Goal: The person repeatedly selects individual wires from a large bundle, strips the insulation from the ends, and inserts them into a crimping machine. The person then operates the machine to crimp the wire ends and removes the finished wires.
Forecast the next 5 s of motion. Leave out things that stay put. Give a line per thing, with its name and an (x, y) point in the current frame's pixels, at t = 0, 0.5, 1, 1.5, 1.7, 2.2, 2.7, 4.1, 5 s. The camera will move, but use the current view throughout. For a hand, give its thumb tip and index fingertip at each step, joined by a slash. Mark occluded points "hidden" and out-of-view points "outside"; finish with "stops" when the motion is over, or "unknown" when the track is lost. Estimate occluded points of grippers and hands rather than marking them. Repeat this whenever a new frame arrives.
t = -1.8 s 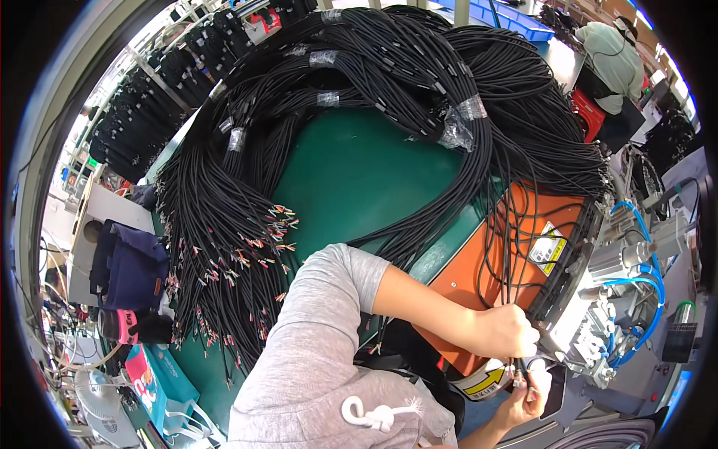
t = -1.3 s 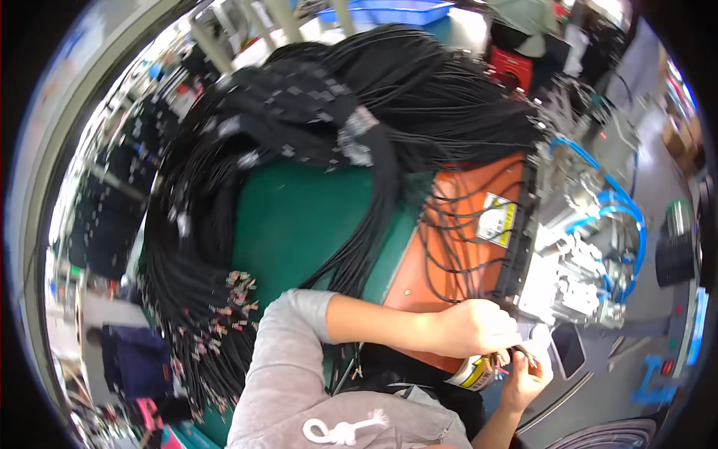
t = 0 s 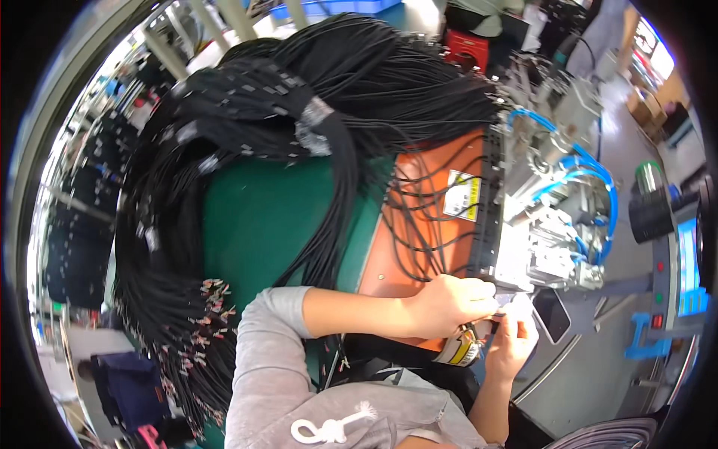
small bunch of black cables: (432, 256) (439, 256) (440, 258) (435, 260) (430, 264) (426, 264) (432, 258) (451, 262) (436, 262)
left hand: (477, 322)/(486, 311) (474, 315)/(476, 312) (468, 310)/(467, 311) (464, 315)/(486, 307) (467, 318)/(492, 308) (469, 309)/(491, 302) (464, 305)/(474, 298) (474, 316)/(488, 305) (463, 315)/(489, 308)
right hand: (499, 316)/(500, 313) (485, 310)/(489, 302) (488, 311)/(501, 313) (494, 316)/(496, 316) (494, 310)/(497, 308) (494, 305)/(497, 307) (489, 300)/(490, 302) (492, 309)/(500, 305) (495, 314)/(497, 309)

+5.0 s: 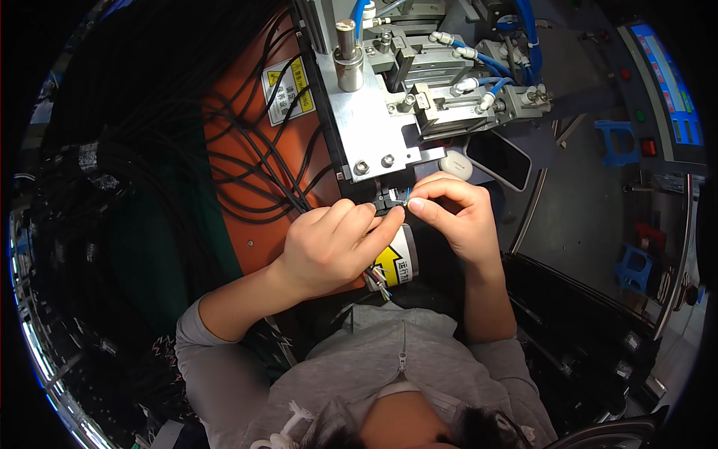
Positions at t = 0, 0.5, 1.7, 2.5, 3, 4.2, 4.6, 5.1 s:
left hand: (369, 231)/(393, 209) (369, 220)/(391, 198) (366, 222)/(363, 201) (368, 223)/(370, 216) (367, 219)/(374, 210) (369, 220)/(385, 201) (365, 219)/(375, 202) (355, 221)/(362, 197)
right hand: (410, 207)/(410, 199) (405, 196)/(410, 197) (380, 251)/(380, 239) (385, 209)/(387, 206) (394, 204)/(408, 204) (405, 192)/(407, 195) (398, 186)/(403, 185) (362, 241)/(361, 223)

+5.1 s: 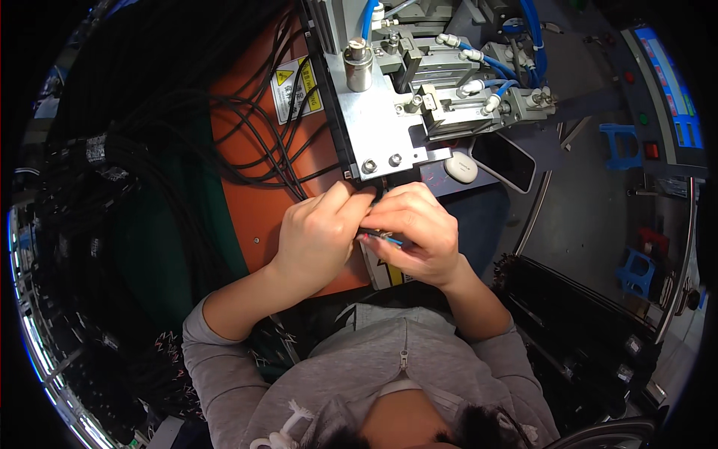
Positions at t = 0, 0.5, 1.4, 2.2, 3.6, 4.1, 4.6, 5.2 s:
small bunch of black cables: (292, 185) (308, 188) (297, 186) (301, 193) (305, 189) (285, 199) (293, 202) (286, 199)
left hand: (361, 220)/(368, 196) (393, 238)/(399, 219) (374, 232)/(387, 212) (372, 221)/(392, 198) (384, 232)/(387, 218) (372, 226)/(382, 212) (377, 231)/(401, 203) (378, 215)/(390, 198)
right hand: (367, 239)/(367, 221) (409, 237)/(428, 214) (413, 220)/(420, 214) (409, 193)/(414, 194) (396, 222)/(409, 205) (402, 211)/(415, 205) (414, 191)/(416, 189) (410, 188)/(407, 197)

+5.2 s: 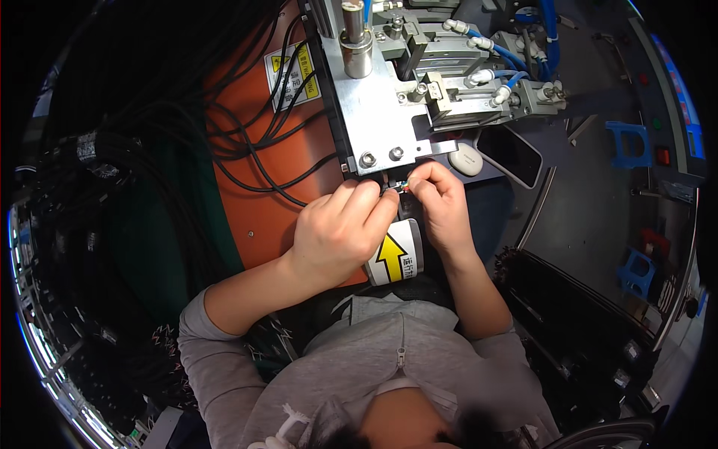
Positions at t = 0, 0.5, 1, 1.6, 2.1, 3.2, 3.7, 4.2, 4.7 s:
thick bunch of black cables with colored wire ends: (191, 247) (191, 247) (191, 247) (191, 247) (141, 148) (184, 198) (250, 202) (257, 199) (269, 203)
left hand: (377, 209)/(390, 192) (354, 213)/(360, 194) outside (86, 175)/(77, 159) (110, 97)/(123, 103) (273, 206)/(279, 183) (370, 240)/(385, 217) (365, 227)/(385, 195) (394, 255)/(407, 244)
right hand: (411, 181)/(408, 190) (424, 171)/(424, 175) (456, 176)/(453, 180) (211, 234)/(206, 189) (164, 217)/(153, 213) (303, 236)/(298, 271) (410, 249)/(408, 226) (395, 253)/(381, 241) (426, 236)/(443, 230)

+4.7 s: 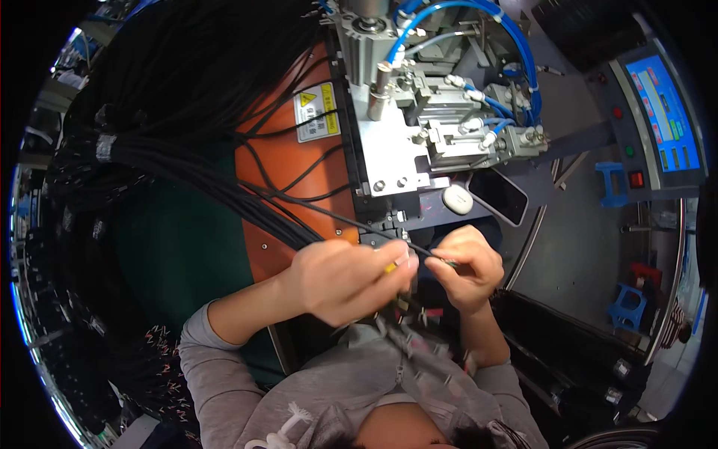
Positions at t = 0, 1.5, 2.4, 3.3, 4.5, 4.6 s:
thick bunch of black cables with colored wire ends: (280, 224) (273, 231) (275, 237) (277, 243) (270, 218) (273, 219)
left hand: (392, 272)/(404, 259) (381, 255)/(399, 231) (370, 240)/(396, 219) (372, 243)/(398, 222) (367, 243)/(380, 218) (383, 246)/(396, 219)
right hand: (420, 259)/(435, 253) (414, 236)/(416, 234) (410, 222)/(413, 219) (410, 220)/(413, 220) (440, 253)/(453, 236) (458, 227)/(465, 220)

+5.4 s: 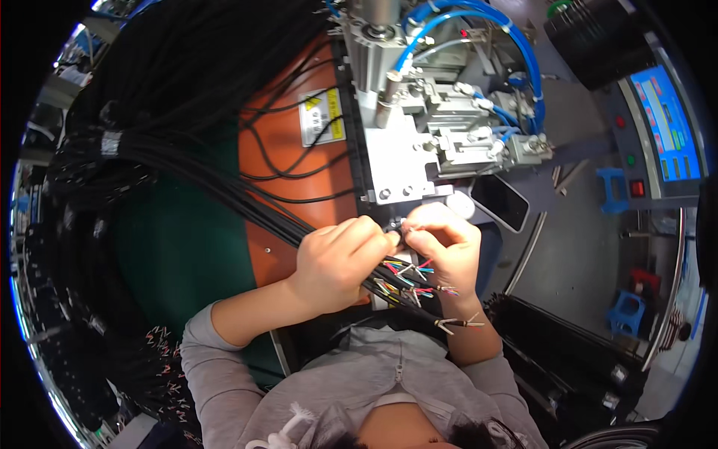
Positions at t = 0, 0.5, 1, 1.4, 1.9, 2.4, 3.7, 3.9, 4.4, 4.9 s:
thick bunch of black cables with colored wire ends: (275, 221) (282, 224) (286, 233) (289, 238) (289, 239) (283, 220) (262, 214) (279, 219) (279, 218) (279, 224)
left hand: (388, 263)/(388, 245) (382, 251)/(389, 240) (385, 255)/(406, 235) (386, 257)/(414, 235) (381, 247)/(403, 227) (382, 239)/(392, 224) (402, 267)/(413, 246) (390, 263)/(404, 237) (394, 255)/(391, 243) (384, 259)/(400, 235)
right hand: (404, 235)/(406, 226) (411, 238)/(420, 234) (419, 230)/(420, 225) (422, 234)/(424, 230) (416, 224)/(421, 226) (412, 215)/(414, 219) (416, 254)/(427, 247) (408, 258)/(417, 245) (397, 247)/(402, 232) (419, 244)/(427, 241)

